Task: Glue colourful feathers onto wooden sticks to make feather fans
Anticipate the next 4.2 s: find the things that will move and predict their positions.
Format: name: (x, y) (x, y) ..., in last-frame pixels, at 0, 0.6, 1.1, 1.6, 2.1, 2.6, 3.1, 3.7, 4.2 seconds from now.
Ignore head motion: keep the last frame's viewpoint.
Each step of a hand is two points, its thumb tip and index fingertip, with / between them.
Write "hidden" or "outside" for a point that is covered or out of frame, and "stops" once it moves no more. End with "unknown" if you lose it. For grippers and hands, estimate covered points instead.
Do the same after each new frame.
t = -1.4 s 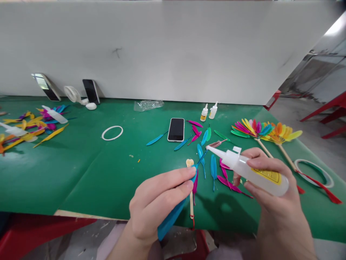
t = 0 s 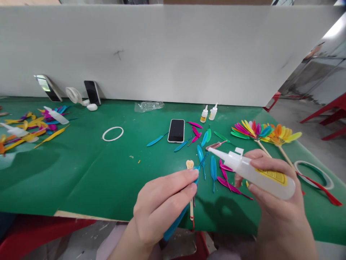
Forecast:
large clear glue bottle with yellow label: (259, 173) (261, 173) (272, 182) (258, 173) (264, 173) (259, 183) (264, 178) (262, 167) (261, 174)
blue feather: (180, 217) (178, 223) (198, 179) (173, 233) (174, 231) (177, 222) (177, 225) (178, 218) (178, 223)
right hand: (249, 187)/(255, 168) (248, 184)/(256, 165) (261, 191)/(265, 168) (251, 185)/(253, 164) (252, 185)/(257, 164) (248, 194)/(251, 175) (251, 188)/(255, 166) (252, 179)/(257, 159) (255, 186)/(256, 161)

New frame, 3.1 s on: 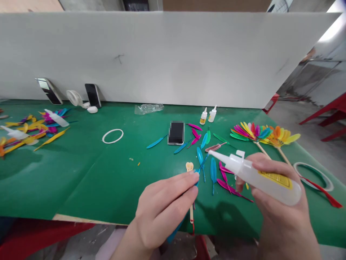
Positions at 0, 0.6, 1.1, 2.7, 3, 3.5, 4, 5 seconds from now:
large clear glue bottle with yellow label: (263, 179) (261, 168) (261, 176) (289, 198) (262, 162) (249, 170) (319, 164) (234, 149)
blue feather: (178, 227) (179, 220) (179, 225) (181, 220) (176, 203) (177, 202) (160, 154) (167, 156)
left hand: (186, 203)/(198, 193) (184, 202)/(196, 192) (186, 204)/(197, 194) (184, 200)/(198, 191) (183, 188)/(195, 181) (183, 187)/(195, 181) (168, 153)/(166, 152) (172, 156)/(168, 148)
right hand: (251, 189)/(254, 167) (252, 180)/(256, 161) (255, 187)/(255, 163) (292, 220)/(277, 185) (263, 169)/(258, 151) (251, 176)/(243, 157) (337, 166)/(308, 175) (227, 152)/(233, 147)

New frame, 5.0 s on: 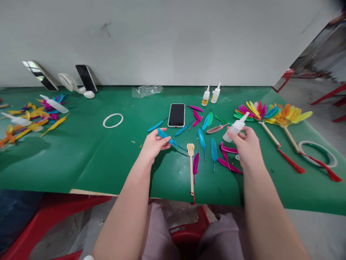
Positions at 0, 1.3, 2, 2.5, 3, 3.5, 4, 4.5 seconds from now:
large clear glue bottle with yellow label: (236, 129) (227, 133) stops
blue feather: (167, 138) (170, 141) (171, 142) (172, 143) stops
left hand: (172, 138)/(168, 130) (174, 141)/(162, 126) (174, 141)/(164, 127) (174, 142)/(164, 127) (174, 143)/(164, 127) (170, 140)/(160, 127) stops
right hand: (228, 131)/(235, 127) (217, 139)/(215, 138) (213, 140)/(211, 140) (200, 153)/(191, 151) (195, 155)/(188, 155) stops

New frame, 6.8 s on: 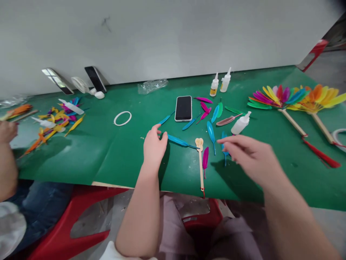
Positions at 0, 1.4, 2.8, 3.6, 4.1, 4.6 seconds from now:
left hand: (166, 132)/(161, 125) (174, 135)/(167, 122) (173, 134)/(166, 122) (173, 135)/(167, 122) (189, 140)/(171, 121) (191, 143)/(189, 130)
right hand: (225, 146)/(217, 142) (203, 153)/(197, 149) (203, 151)/(197, 150) (203, 152)/(196, 148) (200, 150)/(197, 149) (201, 151)/(196, 150)

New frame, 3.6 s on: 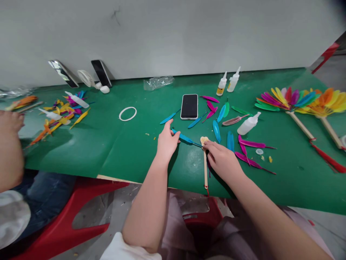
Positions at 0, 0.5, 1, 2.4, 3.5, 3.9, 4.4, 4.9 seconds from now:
blue feather: (184, 138) (185, 135) (183, 134) (180, 134) stops
left hand: (178, 132)/(173, 120) (195, 138)/(177, 119) (196, 141)/(195, 129) (196, 143)/(198, 143) (195, 143)/(197, 146) (193, 143)/(198, 146) stops
right hand: (209, 151)/(202, 147) (206, 149)/(202, 148) (207, 149)/(202, 149) (209, 150)/(202, 149) (208, 147)/(208, 145) (224, 138)/(220, 138) (218, 139)/(221, 141) (219, 140)/(212, 139)

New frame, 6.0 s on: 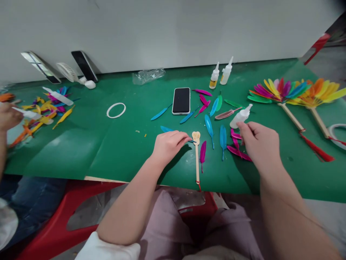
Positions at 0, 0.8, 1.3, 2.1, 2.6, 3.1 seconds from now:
large clear glue bottle with yellow label: (241, 117) (241, 117) (241, 117) (240, 117) (249, 114) (277, 122)
blue feather: (209, 126) (202, 127) (213, 114) (207, 177) (212, 183) (212, 182)
left hand: (191, 139)/(187, 139) (174, 143)/(176, 158) (198, 138)/(201, 139) (198, 148)/(207, 149) (207, 160)/(217, 157) (210, 163)/(220, 158)
right hand: (237, 123)/(242, 139) (209, 133)/(210, 134) (210, 127)/(211, 128) (232, 122)/(237, 118) (250, 118)/(243, 119) (292, 116)/(279, 111)

